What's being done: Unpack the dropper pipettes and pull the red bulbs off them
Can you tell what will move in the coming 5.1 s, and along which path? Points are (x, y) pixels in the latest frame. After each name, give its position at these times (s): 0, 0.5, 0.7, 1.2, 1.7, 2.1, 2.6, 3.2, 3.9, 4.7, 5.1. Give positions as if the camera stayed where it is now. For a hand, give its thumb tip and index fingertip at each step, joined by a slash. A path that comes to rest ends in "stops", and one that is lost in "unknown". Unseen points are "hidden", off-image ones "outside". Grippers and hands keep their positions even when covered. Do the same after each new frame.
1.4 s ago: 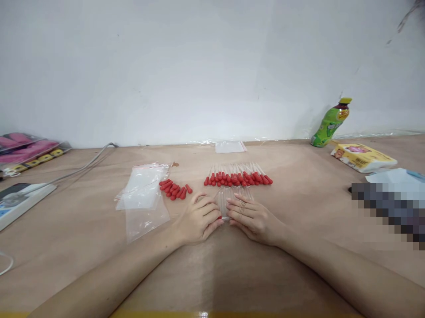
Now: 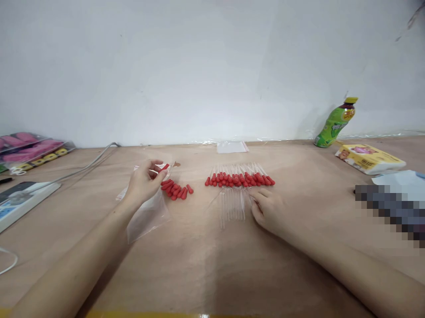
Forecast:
red rubber bulb: (164, 168) (163, 181) hidden hidden hidden hidden hidden hidden hidden hidden hidden
red rubber bulb: (207, 182) (207, 182) (207, 182) (208, 181) (208, 181) (208, 200) (215, 211) (218, 216) (217, 220) (157, 177) hidden
clear glass pipette tube: hidden hidden hidden hidden (212, 170) (226, 189) (228, 211) (225, 216) (227, 221) (246, 198) hidden
left hand: (168, 171)/(164, 164) (177, 183)/(170, 183) (173, 177)/(168, 180) (213, 177)/(207, 179) (211, 173)/(207, 182) (206, 205)/(205, 205) (211, 216)/(213, 213) (220, 218)/(222, 215) (218, 223)/(222, 221) (165, 176)/(162, 178) (182, 174)/(179, 176)
right hand: (257, 202)/(248, 197) (249, 203)/(244, 199) (250, 201)/(244, 196) (256, 191)/(253, 191) (257, 189)/(253, 190) (247, 205)/(244, 184) (236, 213)/(230, 208) (233, 220)/(225, 214) (239, 226)/(228, 220) (247, 200)/(242, 196) (236, 220)/(233, 197)

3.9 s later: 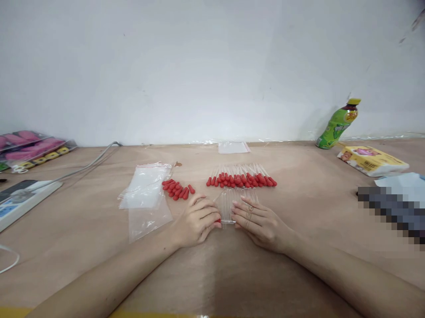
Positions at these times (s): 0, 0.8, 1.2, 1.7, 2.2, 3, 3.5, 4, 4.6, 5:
red rubber bulb: (218, 221) (159, 176) hidden hidden hidden hidden hidden hidden hidden hidden
clear glass pipette tube: (228, 222) (247, 199) hidden hidden hidden hidden hidden hidden hidden hidden
red rubber bulb: hidden hidden hidden (216, 176) (212, 172) (221, 199) (225, 202) (226, 205) (224, 207) (222, 207)
clear glass pipette tube: hidden hidden hidden hidden (220, 165) (236, 199) (232, 203) (231, 205) stops
left hand: (220, 223)/(223, 221) (166, 175)/(163, 177) (183, 174)/(181, 176) (226, 182)/(220, 177) (215, 171)/(214, 175) (214, 204)/(220, 198) (226, 202)/(231, 197) (227, 206)/(230, 203) (224, 210)/(228, 206) (220, 209)/(224, 207)
right hand: (241, 227)/(230, 220) (249, 201)/(243, 196) (238, 220)/(235, 198) (246, 207)/(243, 194) (247, 204)/(244, 193) (240, 200)/(233, 194) (238, 202)/(230, 193) (238, 207)/(228, 204) (244, 209)/(230, 205) (248, 210)/(234, 205)

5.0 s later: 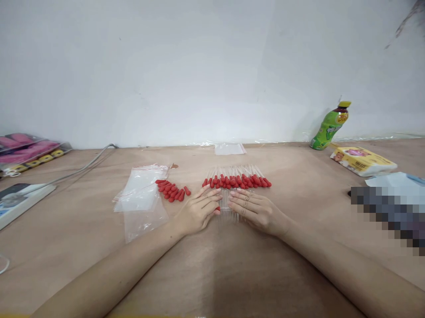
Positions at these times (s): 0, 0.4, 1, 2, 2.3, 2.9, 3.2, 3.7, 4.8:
red rubber bulb: (218, 208) (176, 165) (157, 177) hidden hidden hidden hidden hidden hidden
clear glass pipette tube: (226, 209) (231, 189) (233, 200) hidden hidden hidden hidden hidden hidden
red rubber bulb: hidden hidden hidden (207, 180) (210, 179) (205, 190) (211, 198) (216, 204) (214, 214)
clear glass pipette tube: hidden hidden hidden hidden hidden (223, 193) (223, 198) (221, 205) (220, 214)
left hand: (216, 210)/(219, 208) (178, 168)/(180, 164) (168, 179)/(161, 179) (214, 183)/(211, 180) (218, 181)/(212, 183) (201, 192)/(202, 191) (204, 203)/(207, 202) (218, 205)/(218, 203) (215, 214)/(217, 213)
right hand: (243, 211)/(229, 206) (242, 195)/(233, 188) (233, 201)/(230, 202) (244, 183)/(248, 196) (244, 183)/(246, 192) (237, 194)/(236, 175) (228, 205)/(221, 190) (227, 207)/(218, 202) (228, 217)/(219, 212)

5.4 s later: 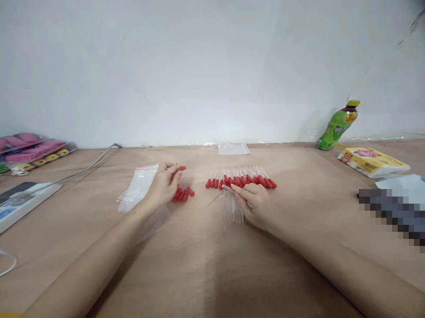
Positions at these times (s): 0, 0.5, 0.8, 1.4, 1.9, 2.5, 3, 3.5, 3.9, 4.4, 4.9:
red rubber bulb: (181, 168) (163, 178) hidden hidden hidden hidden hidden hidden hidden hidden hidden
clear glass pipette tube: (228, 189) (233, 205) hidden hidden hidden hidden hidden hidden hidden hidden hidden
red rubber bulb: (208, 184) (208, 184) (208, 184) (208, 184) (203, 178) (214, 201) (217, 207) (221, 211) (220, 214) (218, 214) (180, 174)
clear glass pipette tube: hidden hidden hidden hidden (208, 172) (228, 201) (228, 207) (226, 211) (225, 214) (225, 214) (239, 190)
left hand: (184, 175)/(188, 172) (176, 180)/(172, 177) (189, 191)/(184, 193) (202, 184)/(198, 185) (207, 177)/(201, 186) (211, 206)/(211, 206) (217, 212)/(222, 201) (221, 215)/(225, 208) (221, 214)/(222, 212) (220, 214)/(221, 214) (181, 172)/(186, 166)
right hand: (238, 198)/(230, 190) (232, 208)/(233, 204) (230, 221)/(233, 209) (239, 198)/(239, 200) (241, 196)/(242, 199) (235, 207)/(231, 193) (232, 209)/(228, 206) (228, 213)/(223, 208) (229, 215)/(223, 212) (233, 218)/(225, 212) (248, 195)/(241, 189)

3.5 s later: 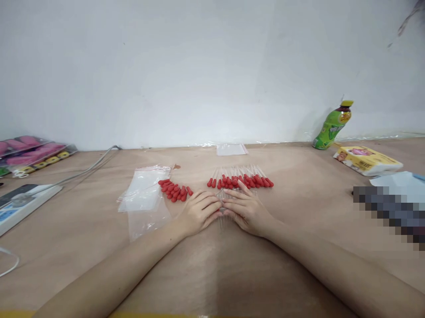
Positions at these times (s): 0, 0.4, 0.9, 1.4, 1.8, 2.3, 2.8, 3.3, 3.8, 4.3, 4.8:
red rubber bulb: (219, 209) (218, 212) (216, 212) (178, 174) (165, 174) (161, 177) hidden hidden hidden hidden hidden
clear glass pipette tube: (224, 209) (223, 212) (223, 212) (236, 188) (233, 198) hidden hidden hidden hidden hidden hidden
red rubber bulb: (210, 182) (210, 182) (210, 182) (210, 182) (210, 182) (210, 182) (210, 182) (208, 186) (205, 190) (212, 202) (214, 207)
clear glass pipette tube: hidden hidden hidden hidden hidden hidden hidden hidden (222, 191) (221, 201) (220, 207)
left hand: (220, 213)/(223, 206) (219, 212)/(221, 211) (218, 213)/(219, 212) (180, 172)/(185, 166) (175, 173)/(171, 173) (172, 178)/(171, 178) (178, 172)/(177, 173) (210, 178)/(205, 186) (199, 193)/(199, 196) (211, 205)/(214, 198) (216, 209)/(217, 207)
right hand: (226, 211)/(221, 207) (227, 213)/(221, 210) (231, 215)/(223, 210) (245, 193)/(239, 188) (235, 197)/(232, 199) (226, 221)/(229, 207) (231, 207)/(230, 202) (237, 198)/(237, 200) (236, 198)/(238, 177) (230, 202)/(225, 202) (227, 208)/(219, 206)

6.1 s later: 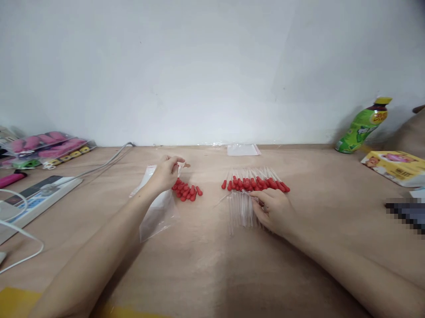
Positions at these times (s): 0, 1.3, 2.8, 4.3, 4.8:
red rubber bulb: (224, 185) (224, 185) (210, 189) (225, 203) (224, 208)
clear glass pipette tube: hidden hidden (224, 184) (231, 204) (233, 209)
left hand: (176, 166)/(184, 162) (189, 176)/(186, 176) (208, 193)/(213, 187) (225, 205)/(226, 204) (225, 210)/(224, 209)
right hand: (255, 199)/(249, 198) (238, 226)/(234, 206) (247, 198)/(249, 178) (239, 208)/(231, 205) (245, 212)/(235, 208)

